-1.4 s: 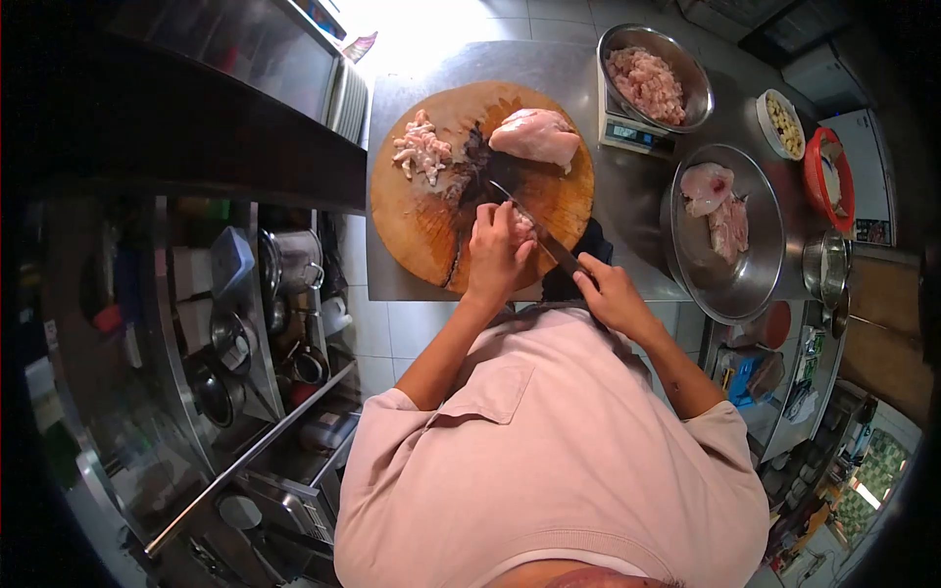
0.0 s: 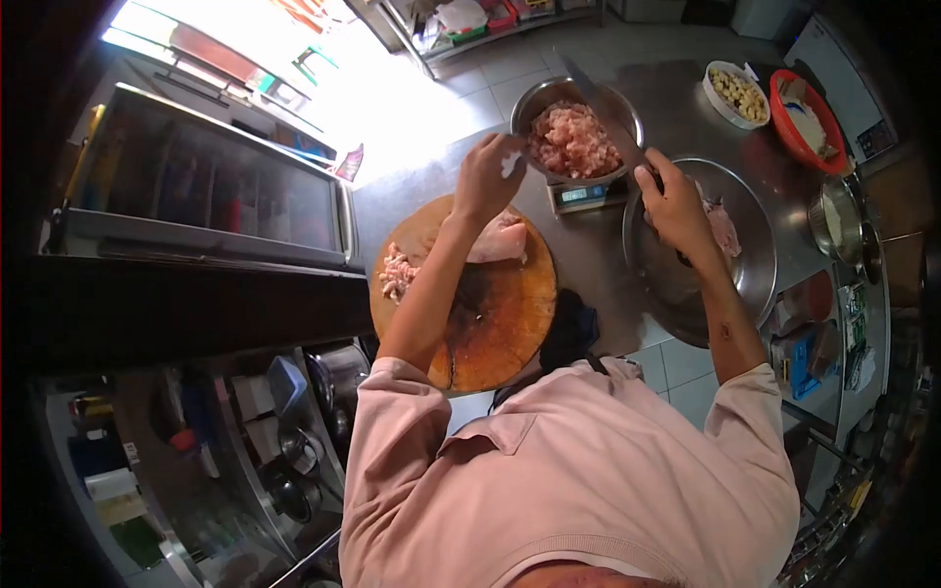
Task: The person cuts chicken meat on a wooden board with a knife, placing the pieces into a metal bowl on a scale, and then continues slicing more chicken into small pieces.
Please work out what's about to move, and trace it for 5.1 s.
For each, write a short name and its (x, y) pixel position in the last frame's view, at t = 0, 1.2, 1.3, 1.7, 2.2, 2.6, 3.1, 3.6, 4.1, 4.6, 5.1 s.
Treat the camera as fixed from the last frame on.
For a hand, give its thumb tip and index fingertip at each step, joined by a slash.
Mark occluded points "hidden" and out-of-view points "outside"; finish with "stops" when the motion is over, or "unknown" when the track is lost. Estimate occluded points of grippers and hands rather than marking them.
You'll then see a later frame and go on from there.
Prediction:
kitchen knife: (615, 125) (542, 280) (542, 283) (539, 297) (528, 307) (547, 300) (550, 300) (548, 294) (555, 290) (565, 301) (574, 308)
large raw chicken breast: (498, 240) (502, 271) (501, 276) (499, 288) (505, 287) (498, 286) (500, 286) (509, 279) (498, 283) (507, 283) (507, 285)
left hand: (526, 157)/(522, 137) (480, 277)/(486, 250) (480, 284)/(482, 257) (480, 299)/(472, 286) (481, 283)/(476, 279) (484, 289)/(467, 269) (491, 301)/(479, 275) (504, 283)/(477, 272) (496, 271)/(488, 260) (508, 287)/(492, 266) (499, 271)/(497, 272)
right hand: (642, 163)/(645, 154) (575, 307)/(587, 308) (575, 316)/(585, 314) (568, 326)/(579, 324) (559, 336)/(571, 335) (570, 331)/(583, 334) (572, 326)/(583, 334) (572, 325)/(581, 328) (579, 320)/(589, 324) (585, 332)/(588, 333) (615, 339)/(599, 315)

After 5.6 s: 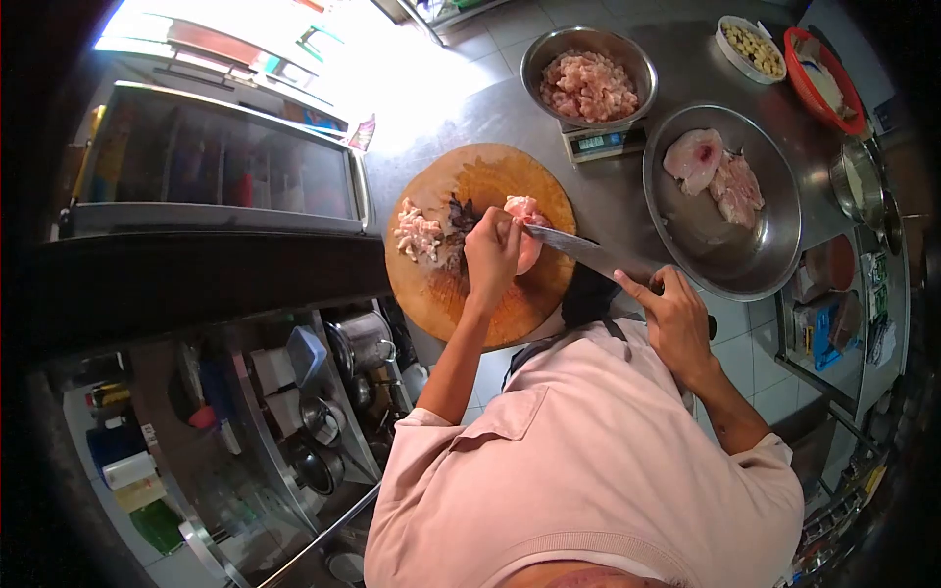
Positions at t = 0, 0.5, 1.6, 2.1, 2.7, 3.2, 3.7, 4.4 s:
kitchen knife: (606, 260) (583, 221) (575, 267) (556, 273) (586, 306) (582, 303) (576, 298) (567, 308)
large raw chicken breast: (525, 234) (530, 232) (524, 243) (523, 247) (521, 257) (518, 259) (522, 244) (520, 251)
left hand: (518, 215)/(511, 222) (527, 230)/(515, 229) (515, 248)/(511, 241) (512, 251)/(506, 250) (507, 259)/(502, 251) (505, 295)/(502, 283) (520, 283)/(514, 278) (513, 292)/(512, 287)
right hand: (654, 303)/(619, 270) (598, 243)/(574, 206) (599, 272)/(600, 282) (578, 279)/(580, 288) (604, 304)/(608, 312) (607, 313)/(608, 323) (604, 310)/(603, 319) (594, 316)/(595, 325)

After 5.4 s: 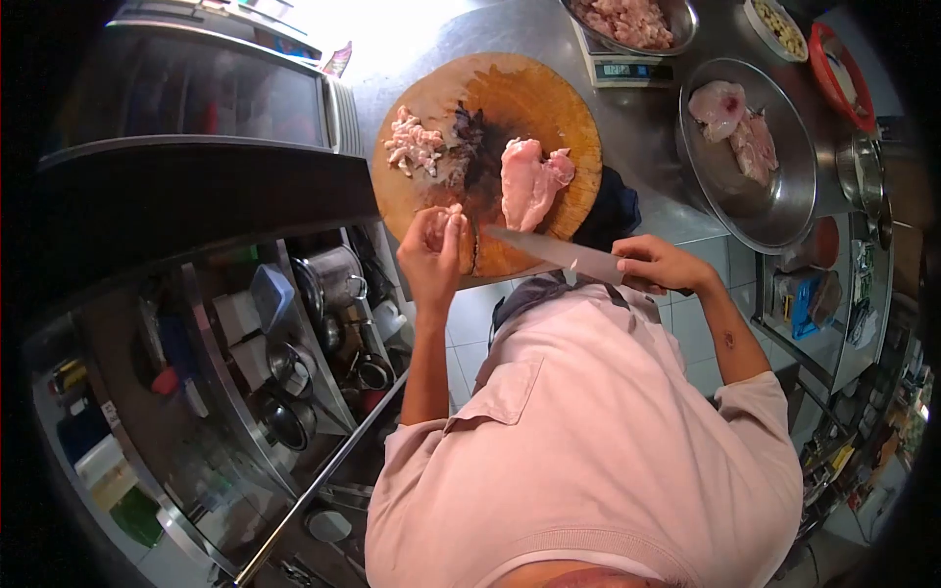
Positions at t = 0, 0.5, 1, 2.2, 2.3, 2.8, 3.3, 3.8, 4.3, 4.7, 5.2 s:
kitchen knife: (585, 260) (606, 222) (618, 226) (611, 227) (615, 224) (633, 216) (633, 211) (640, 202) (621, 193) (601, 204) (578, 196)
large raw chicken breast: (531, 184) (531, 184) (536, 184) (533, 171) (535, 170) (534, 158) (532, 136) (541, 130) (531, 166) (519, 167) (517, 170)
left hand: (454, 213)/(449, 211) (484, 202)/(478, 193) (540, 195)/(535, 198) (544, 188)/(524, 182) (547, 190)/(526, 177) (554, 197)/(541, 171) (528, 153)/(522, 140) (535, 145)/(539, 133) (522, 176)/(524, 168) (483, 165)/(490, 166) (497, 181)/(486, 177)
right hand: (620, 265)/(624, 275) (635, 244)/(636, 250) (642, 255)/(642, 253) (634, 261)/(636, 264) (635, 257)/(638, 261) (648, 247)/(650, 250) (648, 243)/(652, 247) (655, 226)/(658, 230) (648, 229)/(650, 230) (637, 233)/(640, 226) (623, 218)/(626, 211)

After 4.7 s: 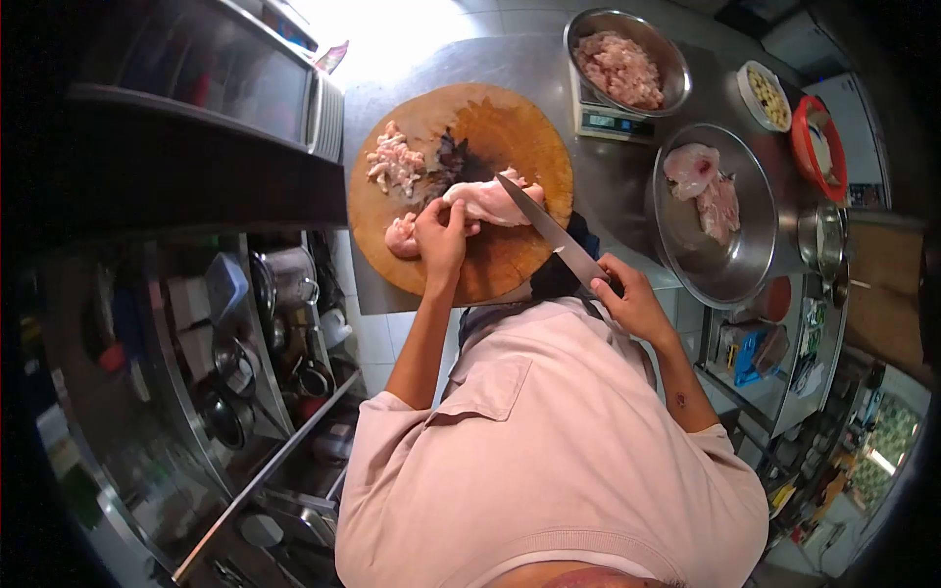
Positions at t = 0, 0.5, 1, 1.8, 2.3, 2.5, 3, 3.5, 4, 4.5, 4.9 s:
kitchen knife: (566, 247) (545, 237) (557, 222) (589, 224) (585, 214) (581, 215) (554, 248) (494, 210) (547, 248) (550, 254) (558, 265)
large raw chicken breast: (494, 201) (491, 203) (487, 202) (505, 227) (510, 207) (522, 194) (518, 194) stops
small chicken trimming: hidden hidden hidden hidden hidden hidden hidden hidden (469, 240) (483, 238) (489, 238)
left hand: (459, 193)/(466, 195) (471, 211)/(460, 206) (459, 219)/(450, 211) (512, 222)/(489, 211) (518, 192)/(519, 204) (514, 190)/(514, 196) (494, 210)/(493, 213) (495, 217)/(489, 221) (462, 227)/(461, 223) (484, 239)/(475, 229) (500, 247)/(501, 231)
right hand: (596, 279)/(599, 272) (585, 263)/(589, 256) (593, 250)/(597, 245) (612, 253)/(617, 249) (610, 251)/(613, 253) (608, 249)/(610, 251) (592, 273)/(594, 264) (531, 246)/(531, 231) (582, 273)/(585, 265) (585, 285)/(589, 280) (588, 298)/(594, 294)

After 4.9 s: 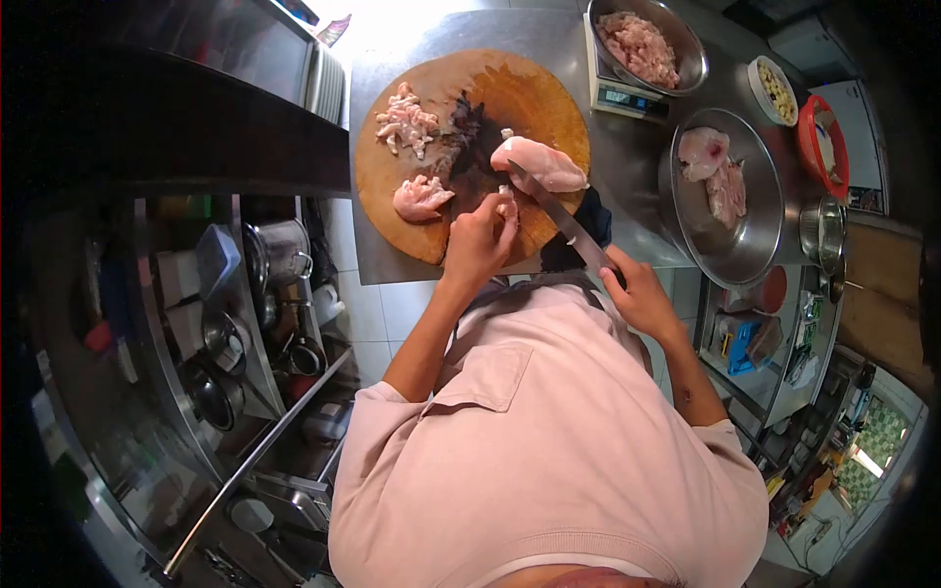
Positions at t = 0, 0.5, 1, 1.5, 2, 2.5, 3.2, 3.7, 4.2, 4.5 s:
kitchen knife: (575, 234) (567, 257) (554, 280) (530, 245) (545, 263) (550, 229) (511, 199) (540, 211) (570, 225) (554, 238)
small chicken trimming: (506, 203) (506, 210) (502, 212) (498, 209) (501, 222) (512, 206) (516, 199) (516, 199) (513, 201) (509, 213)
left hand: (517, 212)/(518, 196) (505, 216)/(504, 204) (499, 222)/(497, 215) (501, 222)/(498, 213) (493, 217)/(491, 210) (506, 223)/(507, 205) (508, 233)/(507, 223) (438, 113)/(423, 112) (519, 206)/(504, 202) (511, 216)/(507, 211)
right hand: (606, 268)/(611, 265) (597, 294)/(604, 293) (575, 305)/(580, 307) (553, 269)/(555, 265) (574, 290)/(577, 273) (582, 262)/(587, 261) (548, 237)/(548, 223) unknown

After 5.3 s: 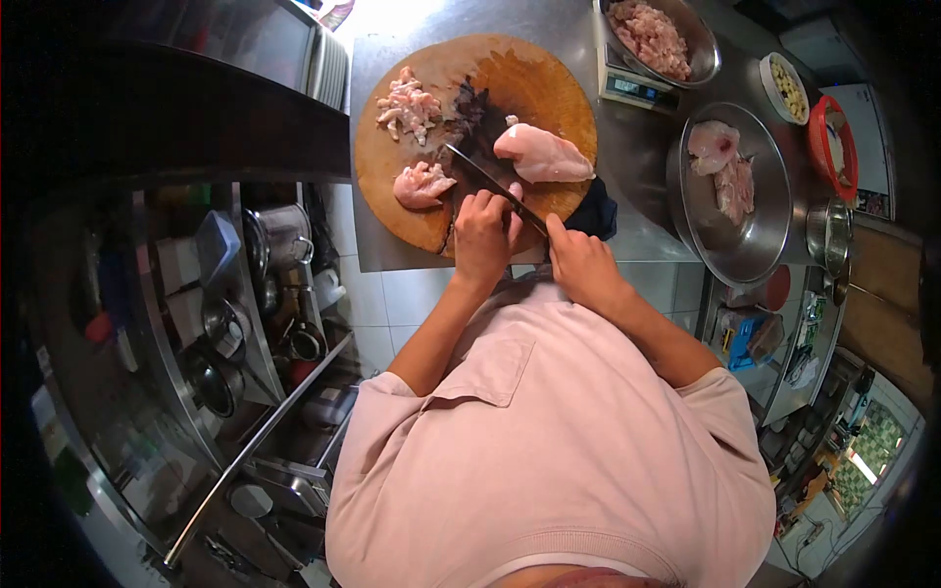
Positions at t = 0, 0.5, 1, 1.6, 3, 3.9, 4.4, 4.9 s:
kitchen knife: (518, 204) (562, 199) (617, 194) (618, 196) (588, 175) (538, 146) (591, 203) (538, 153)
large raw chicken breast: (544, 154) (544, 154) (544, 154) (544, 154) (554, 118) stops
left hand: (515, 208)/(510, 202) (435, 118)/(429, 113) (519, 162)/(517, 131) (513, 186)/(503, 173) (532, 133)/(523, 133) (524, 144)/(523, 144) (522, 145)/(523, 145) (527, 158)/(526, 155)
right hand: (555, 244)/(557, 230) (588, 236)/(593, 233) (631, 234)/(636, 235) (632, 238)/(638, 239) (615, 213)/(620, 214) (566, 176)/(571, 171) (628, 244)/(630, 231) (574, 193)/(578, 183)

